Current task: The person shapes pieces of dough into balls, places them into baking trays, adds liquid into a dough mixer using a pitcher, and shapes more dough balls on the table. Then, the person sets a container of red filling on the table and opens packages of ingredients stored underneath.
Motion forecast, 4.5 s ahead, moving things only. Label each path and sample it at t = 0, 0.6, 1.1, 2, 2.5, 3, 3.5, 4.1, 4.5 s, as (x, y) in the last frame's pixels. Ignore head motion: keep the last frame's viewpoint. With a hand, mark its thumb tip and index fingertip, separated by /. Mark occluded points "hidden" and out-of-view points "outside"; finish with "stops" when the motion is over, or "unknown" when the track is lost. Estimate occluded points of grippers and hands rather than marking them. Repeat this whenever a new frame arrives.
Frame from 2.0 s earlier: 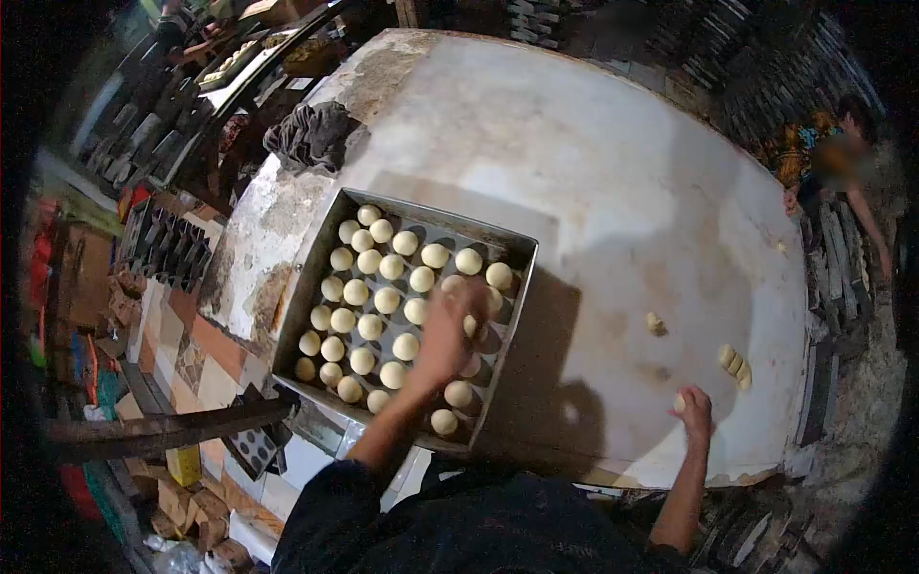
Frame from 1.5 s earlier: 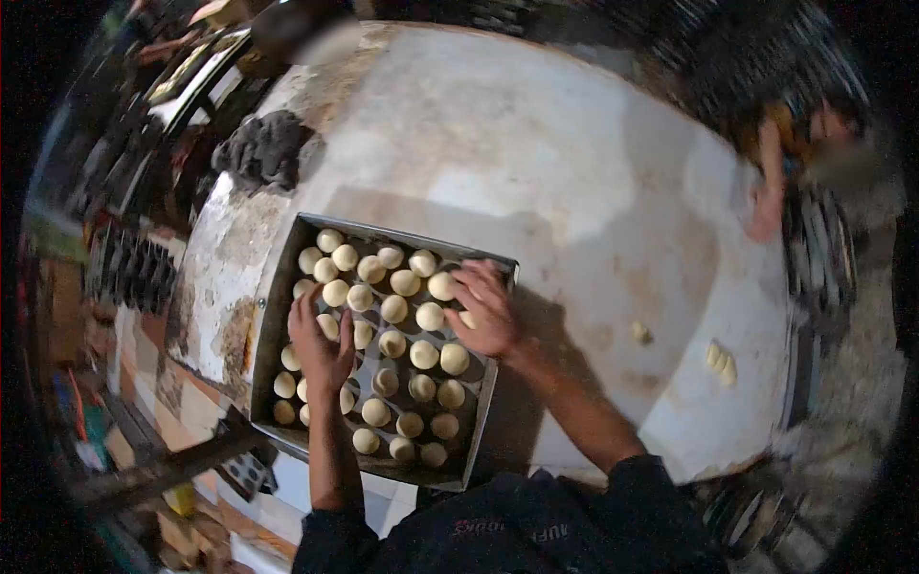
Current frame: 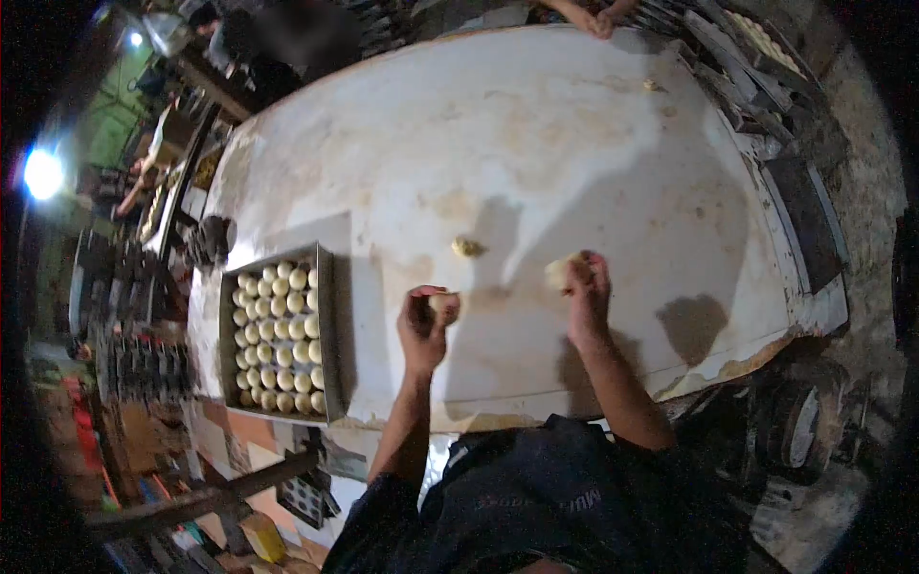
small yellowish dough lump: (465, 247) (465, 247) (465, 247) (483, 275) (497, 296) (445, 283) stops
pale dough piece: (566, 273) (544, 344) (550, 329) hidden hidden hidden hidden hidden hidden
pale dough piece: (444, 304) (466, 334) hidden hidden hidden hidden hidden hidden hidden
left hand: (446, 298)/(440, 292) (470, 329)/(459, 321) (441, 303)/(432, 295) (522, 316)/(521, 303) (502, 314)/(493, 297) (437, 400)/(444, 394) (430, 439)/(431, 441) (422, 351)/(415, 339) (431, 348)/(429, 341)
right hand: (571, 261)/(579, 253) (535, 332)/(540, 328) (533, 310)/(535, 308) (525, 308)/(528, 321) (562, 308)/(577, 314) (439, 410)/(449, 399) (461, 397)/(467, 392) (560, 353)/(571, 342) (562, 319)/(562, 315)

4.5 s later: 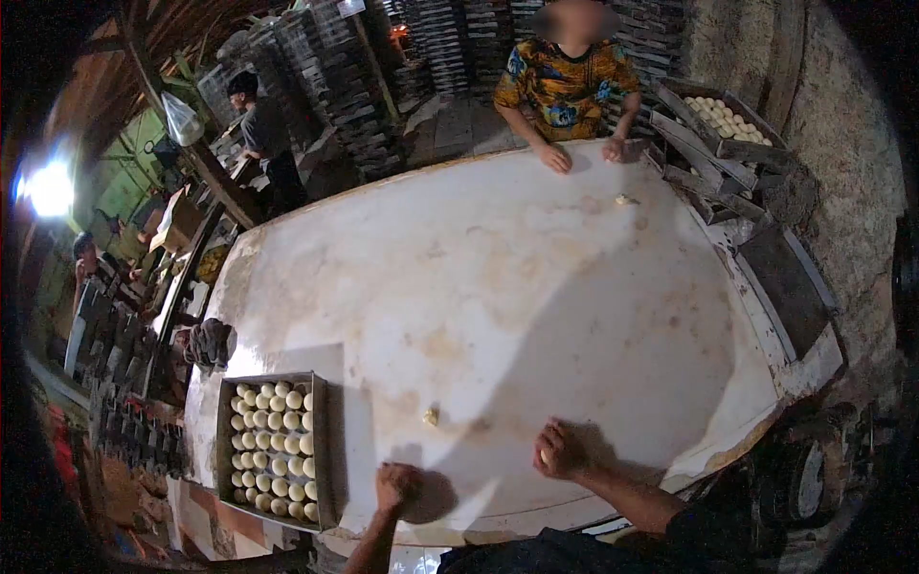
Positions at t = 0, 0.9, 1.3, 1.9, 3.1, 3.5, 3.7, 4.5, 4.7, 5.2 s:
metal baking tray of dough balls: (273, 449) (273, 449) (273, 449) (273, 449) (273, 449) (275, 448) (272, 451) (254, 469) (248, 472) (269, 453)
pale dough piece: hidden (528, 454) (311, 428) (276, 392) hidden hidden hidden hidden hidden hidden
pale dough piece: hidden hidden (284, 484) (251, 453) hidden hidden hidden hidden hidden hidden
left hand: (419, 473)/(416, 466) (419, 488)/(417, 469) (286, 493)/(282, 473) (257, 461)/(247, 448) (337, 494)/(312, 493) (311, 511)/(280, 515) (311, 512)/(282, 512) outside outside/(332, 573) (373, 556)/(368, 553)
right hand: (540, 444)/(540, 441) (519, 447)/(521, 445) (308, 430)/(306, 414) (355, 396)/(350, 384) (569, 332)/(580, 306) (563, 428)/(578, 398) (538, 418)/(555, 392) (300, 524)/(311, 524) (295, 527)/(306, 527) (318, 506)/(329, 501)

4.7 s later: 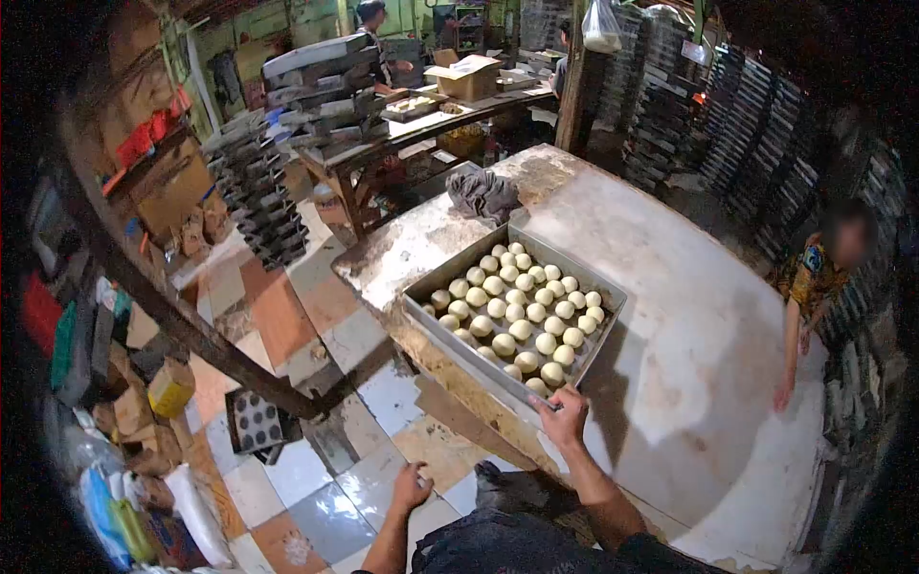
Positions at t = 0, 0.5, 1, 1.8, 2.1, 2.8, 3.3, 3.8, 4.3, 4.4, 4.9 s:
flat dough scraper: hidden hidden hidden hidden hidden hidden hidden outside (499, 542) (497, 529) hidden
left hand: (430, 476)/(422, 462) (445, 472)/(436, 467) (392, 481)/(388, 483) (407, 529)/(400, 526) outside outside outside (372, 561)/(371, 558) (394, 521)/(394, 521) (400, 515)/(400, 517) (398, 541)/(397, 545)
right hand: (533, 397)/(555, 404) (526, 394)/(542, 397) (516, 380)/(528, 381) outside outside outside outside outside (517, 539)/(522, 535) (515, 531)/(522, 527) (538, 503)/(543, 506)

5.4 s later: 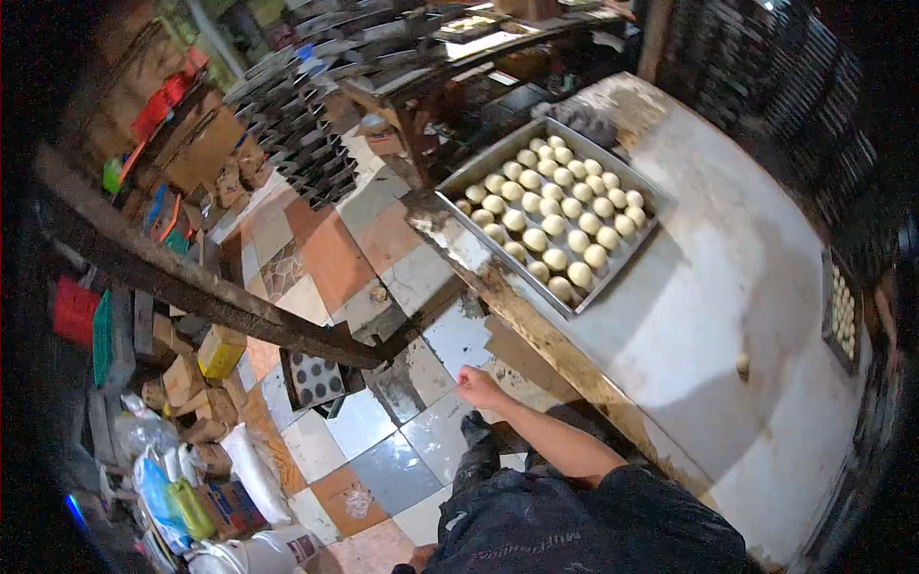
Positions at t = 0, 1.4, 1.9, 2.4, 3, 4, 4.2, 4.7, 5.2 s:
plastic tub of red filling: hidden hidden hidden hidden (449, 101) (452, 102) (440, 107) (440, 108) (478, 124)
left hand: (441, 544)/(445, 545) (306, 279)/(311, 283) (400, 151)/(404, 160) (471, 132)/(477, 136) (476, 132)/(478, 136) (475, 95)/(476, 98) stops
right hand: (459, 384)/(462, 380) (429, 147)/(430, 151) (477, 170)/(476, 174) (517, 168)/(518, 170) (526, 216)/(533, 217) (477, 125)/(476, 126) (461, 126)/(462, 127) (461, 121)/(463, 123) (501, 115)/(505, 117)

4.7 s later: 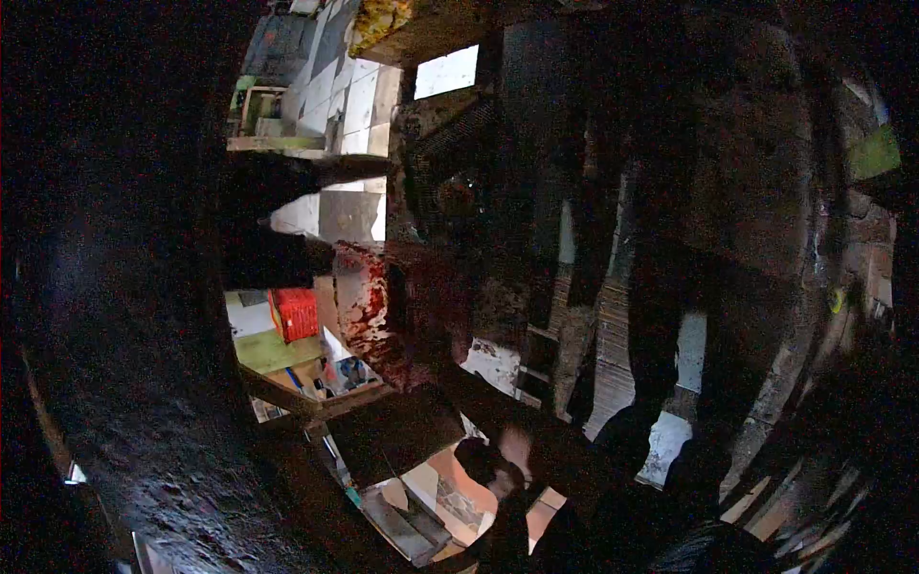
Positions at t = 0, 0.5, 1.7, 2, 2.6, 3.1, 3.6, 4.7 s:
plastic tub of red filling: (402, 309) (525, 330) hidden hidden hidden hidden hidden hidden
left hand: (448, 390)/(460, 363) (437, 362)/(451, 337) unknown
right hand: (483, 372)/(489, 355) (587, 330)/(598, 305) unknown

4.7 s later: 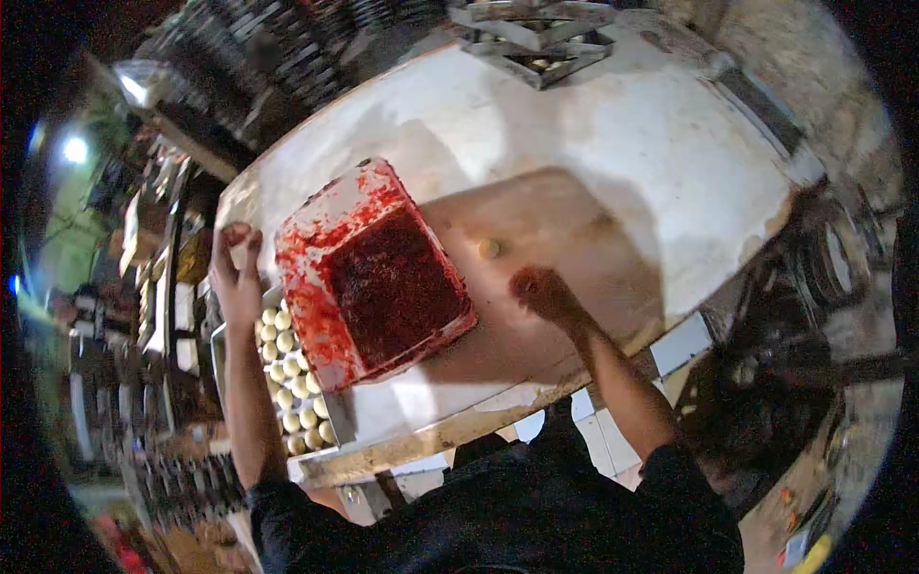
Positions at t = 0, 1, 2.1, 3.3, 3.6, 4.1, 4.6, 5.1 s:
plastic ingredient package: hidden hidden (551, 326) hidden hidden (514, 342) stops
left hand: (252, 233)/(246, 230) (560, 560)/(561, 559) (622, 562)/(624, 562) (514, 396)/(508, 391) (490, 342)/(498, 340) (483, 354)/(487, 349) (498, 355)/(497, 348) (501, 345)/(499, 343)
right hand: (510, 286)/(513, 286) (421, 467)/(400, 449) (533, 394)/(534, 382) (518, 347)/(522, 350) (526, 343)/(524, 350) (532, 350)/(536, 354) (534, 345)/(540, 348) (520, 339)/(527, 335)

